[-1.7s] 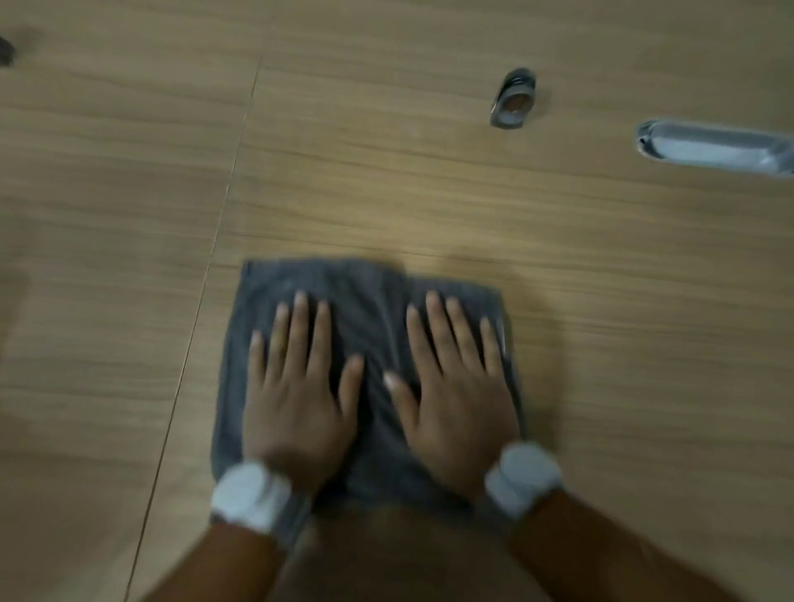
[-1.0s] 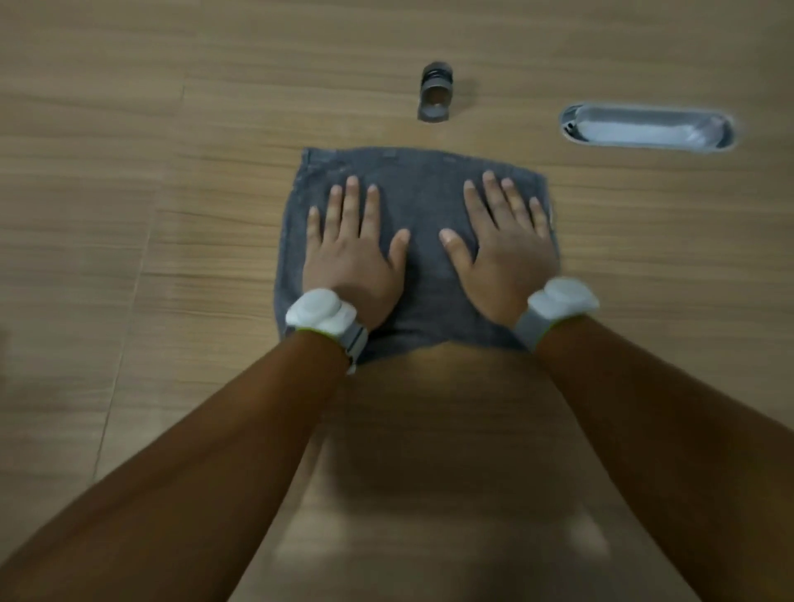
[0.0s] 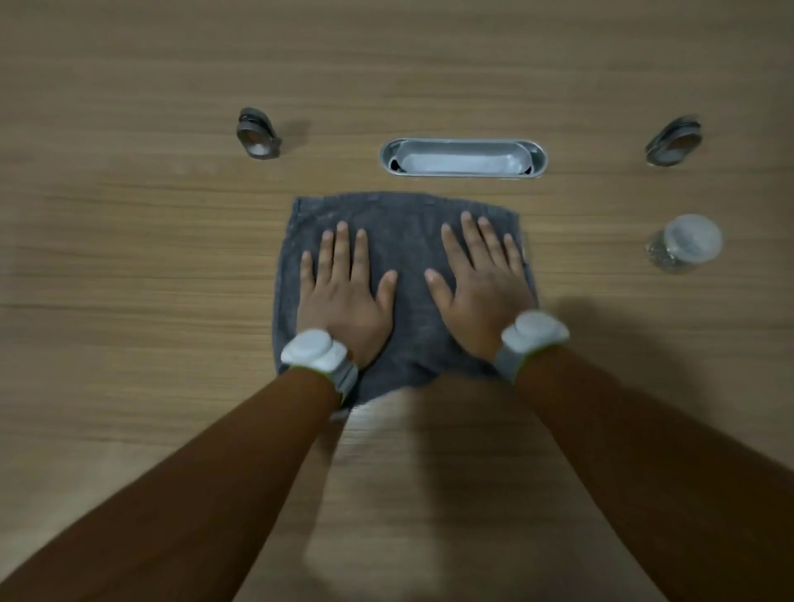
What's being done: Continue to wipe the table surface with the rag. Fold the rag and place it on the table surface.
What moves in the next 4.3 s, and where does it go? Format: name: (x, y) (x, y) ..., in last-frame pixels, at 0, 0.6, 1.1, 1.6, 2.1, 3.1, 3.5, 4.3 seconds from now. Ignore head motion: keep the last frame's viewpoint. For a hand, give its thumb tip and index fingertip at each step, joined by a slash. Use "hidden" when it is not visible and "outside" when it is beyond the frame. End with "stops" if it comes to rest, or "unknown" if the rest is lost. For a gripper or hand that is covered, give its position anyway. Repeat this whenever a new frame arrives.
dark gray rag: (407, 293) (457, 353) (454, 300) (477, 330) (486, 326) (457, 326) (460, 345) (514, 117)
left hand: (388, 271)/(354, 232) (445, 319)/(401, 272) (430, 280)/(408, 238) (458, 301)/(431, 258) (467, 300)/(436, 259) (436, 301)/(408, 258) (360, 254)/(364, 237) (284, 1)/(303, 13)
right hand: (433, 273)/(452, 230) (463, 318)/(491, 259) (484, 275)/(499, 237) (497, 302)/(511, 257) (507, 299)/(526, 255) (476, 304)/(498, 262) (553, 255)/(536, 215) (778, 35)/(752, 39)

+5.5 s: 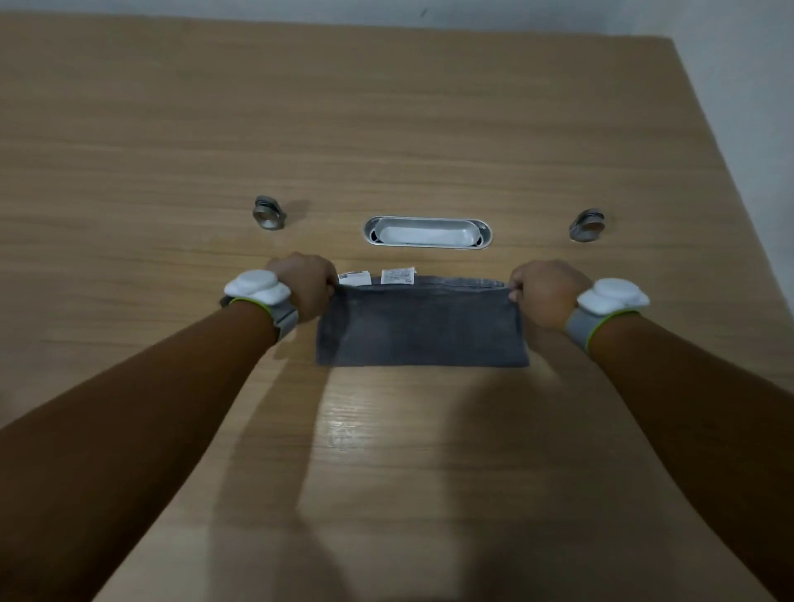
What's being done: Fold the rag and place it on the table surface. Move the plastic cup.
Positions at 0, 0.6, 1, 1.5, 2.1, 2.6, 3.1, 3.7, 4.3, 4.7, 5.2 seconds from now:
dark gray rag: (423, 323) (432, 323) (440, 337) (412, 320) (373, 309) (372, 316) (285, 362) (190, 397) (157, 402) stops
small clear plastic cup: (592, 305) (592, 305) (592, 305) (592, 305) (592, 305) (592, 305) (592, 305) (592, 305) (592, 305) (592, 305) (540, 288)
left hand: (330, 286)/(337, 285) (430, 272)/(433, 260) (498, 291)/(511, 289) (463, 267)/(473, 264) (321, 268)/(339, 254) (361, 329)/(351, 295) (252, 380)/(250, 341) (139, 401)/(147, 372) (461, 331)/(469, 312) (564, 318)/(556, 293) (544, 311)/(542, 292)
right hand: (515, 294)/(512, 297) (574, 303)/(575, 319) (511, 334)/(523, 341) (480, 311)/(487, 331) (332, 335)/(330, 328) (372, 335)/(383, 297) (257, 398)/(278, 352) (157, 432)/(168, 392) (521, 340)/(524, 312) (631, 331)/(639, 300) (561, 304)/(546, 276)

